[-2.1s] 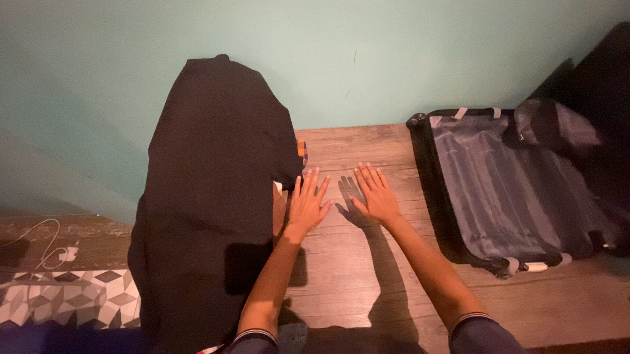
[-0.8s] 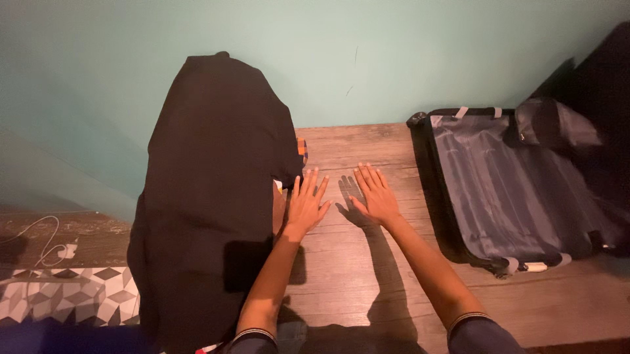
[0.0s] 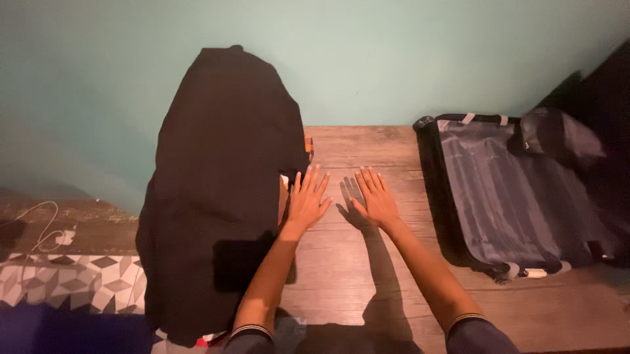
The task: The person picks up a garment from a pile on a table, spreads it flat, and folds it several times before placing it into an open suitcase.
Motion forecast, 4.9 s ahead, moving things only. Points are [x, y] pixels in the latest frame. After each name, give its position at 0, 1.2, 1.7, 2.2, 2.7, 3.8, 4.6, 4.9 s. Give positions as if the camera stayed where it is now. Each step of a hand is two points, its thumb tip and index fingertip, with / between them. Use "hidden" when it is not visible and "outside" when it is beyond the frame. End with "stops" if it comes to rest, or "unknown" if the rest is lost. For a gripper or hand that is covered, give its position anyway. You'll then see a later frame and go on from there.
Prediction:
black T-shirt: [219, 185] [219, 185] [216, 175] [196, 171] [197, 158] [316, 202] [347, 256] [346, 257]
dark gray garment with white lettering: hidden hidden hidden hidden hidden [244, 162] [234, 198] [215, 206]
left hand: [332, 197]/[328, 172] [208, 119]/[184, 96] [200, 128]/[188, 126] [163, 112]/[159, 111] [289, 150]/[290, 146] [234, 152]/[212, 146] [199, 147]/[168, 113] [291, 176]/[272, 145]
right hand: [351, 198]/[359, 171] [240, 118]/[247, 100] [232, 128]/[236, 115] [224, 119]/[225, 110] [242, 134]/[241, 126] [367, 156]/[366, 138] [362, 207]/[362, 193] [366, 212]/[367, 198]

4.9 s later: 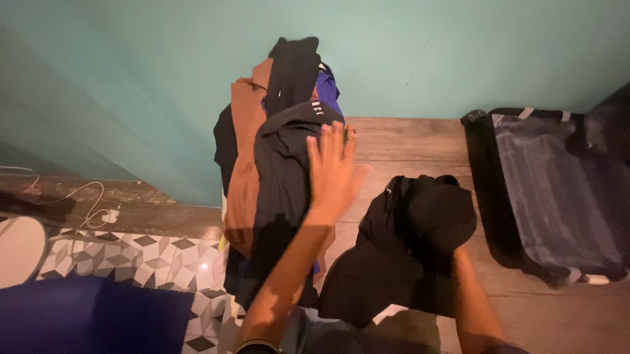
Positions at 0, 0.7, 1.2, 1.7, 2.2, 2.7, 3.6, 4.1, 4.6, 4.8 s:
black T-shirt: [404, 248] [413, 250] [423, 217] [402, 184] [405, 181] [410, 184] [425, 183] [504, 156] [452, 176] [446, 185]
left hand: [366, 166]/[351, 134] [383, 246]/[374, 235] [354, 182]/[346, 178] [375, 228]/[351, 213] [351, 220]/[348, 222] [391, 254]/[373, 222] [390, 175]/[391, 163] [373, 101]/[360, 97] [327, 149]/[327, 132] [322, 157]/[325, 148]
right hand: [427, 205]/[426, 191] [444, 241]/[446, 225] [477, 176]/[473, 167] [441, 225]/[460, 208] [469, 222]/[469, 221] [461, 237]/[474, 205] [481, 232]/[481, 206] outside [593, 154]/[590, 131] [595, 174]/[582, 156]

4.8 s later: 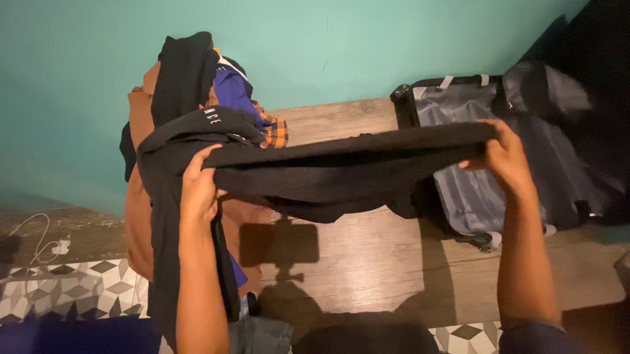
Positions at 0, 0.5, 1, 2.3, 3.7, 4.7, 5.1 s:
black T-shirt: [345, 172] [345, 175] [349, 75] [347, 205] [353, 215] [340, 203] [338, 198]
left hand: [217, 159]/[221, 149] [133, 168]/[132, 150] [129, 15]/[137, 6] [295, 261]/[281, 251] [310, 162]/[315, 166] [306, 167]/[291, 142] [304, 150]/[287, 129]
right hand: [492, 142]/[481, 124] [612, 131]/[604, 113] [537, 23]/[527, 27] [420, 258]/[429, 248] [335, 182]/[340, 162] [365, 139]/[376, 123] [346, 143]/[348, 126]

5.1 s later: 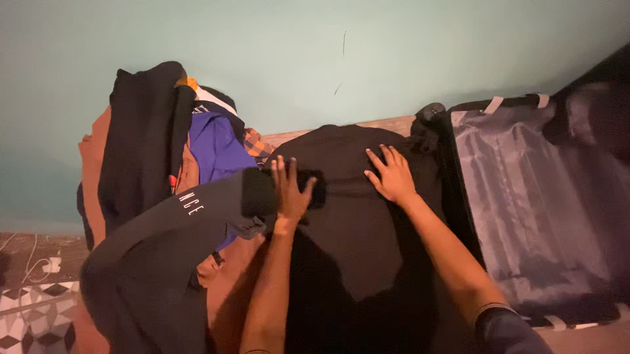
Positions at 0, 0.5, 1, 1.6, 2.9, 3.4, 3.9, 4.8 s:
black T-shirt: [359, 244] [361, 240] [356, 236] [363, 239] [372, 254] [368, 242] [371, 239] [376, 230]
left hand: [315, 181]/[293, 156] [293, 167]/[282, 157] [279, 152]/[276, 151] [339, 252]/[322, 228] [349, 196]/[337, 174] [323, 160]/[304, 141] [353, 182]/[326, 150] [379, 167]/[353, 138]
right hand: [368, 171]/[371, 148] [382, 146]/[383, 133] [387, 139]/[393, 129] [387, 235]/[394, 209] [408, 183]/[413, 165] [404, 156]/[403, 136] [404, 139]/[412, 120] [451, 123]/[463, 102]

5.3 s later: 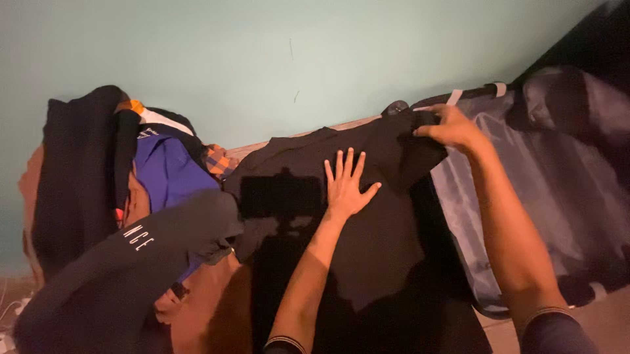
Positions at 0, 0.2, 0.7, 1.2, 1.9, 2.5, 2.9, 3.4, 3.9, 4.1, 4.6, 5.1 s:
black T-shirt: [354, 246] [356, 247] [348, 246] [347, 245] [345, 252] [354, 271] [357, 283] [357, 282] [352, 265] [345, 263] [356, 258] [354, 250]
left hand: [380, 185]/[362, 150] [384, 195]/[368, 161] [358, 185]/[354, 166] [321, 164]/[308, 150] [348, 219]/[321, 186] [342, 348]/[309, 321] outside/[311, 342] [312, 281]/[283, 263] [269, 235]/[248, 233] [268, 229]/[254, 224] [269, 228]/[259, 214] [263, 225]/[258, 208]
right hand: [415, 128]/[427, 112] [399, 126]/[400, 108] [370, 202]/[366, 167] [365, 171]/[364, 157] [362, 185]/[368, 162] [415, 329]/[422, 297] [428, 352]/[435, 317] [365, 293]/[371, 264] [310, 234]/[312, 209] [308, 232]/[308, 207] [282, 201]/[288, 184] [289, 193]/[292, 179]

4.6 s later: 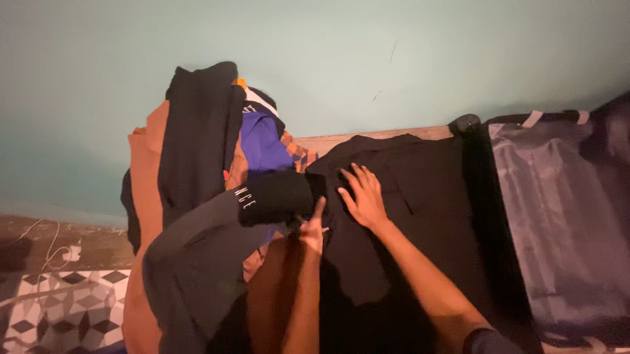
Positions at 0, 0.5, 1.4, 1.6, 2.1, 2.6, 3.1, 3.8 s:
black T-shirt: [404, 251] [400, 245] [403, 244] [404, 245] [401, 240] [400, 239] [394, 242] [387, 244]
left hand: [317, 212]/[308, 198] [314, 209]/[311, 192] [328, 198]/[317, 192] [337, 188]/[330, 172] [310, 183]/[295, 168] [310, 163]/[305, 151] [327, 194]/[320, 181] [310, 185]/[286, 182]
right hand: [345, 187]/[350, 172] [343, 182]/[346, 170] [342, 176]/[346, 158] [344, 189]/[349, 167] [338, 172]/[341, 156] [354, 173]/[354, 154] [394, 188]/[404, 165] [384, 175]/[397, 157]

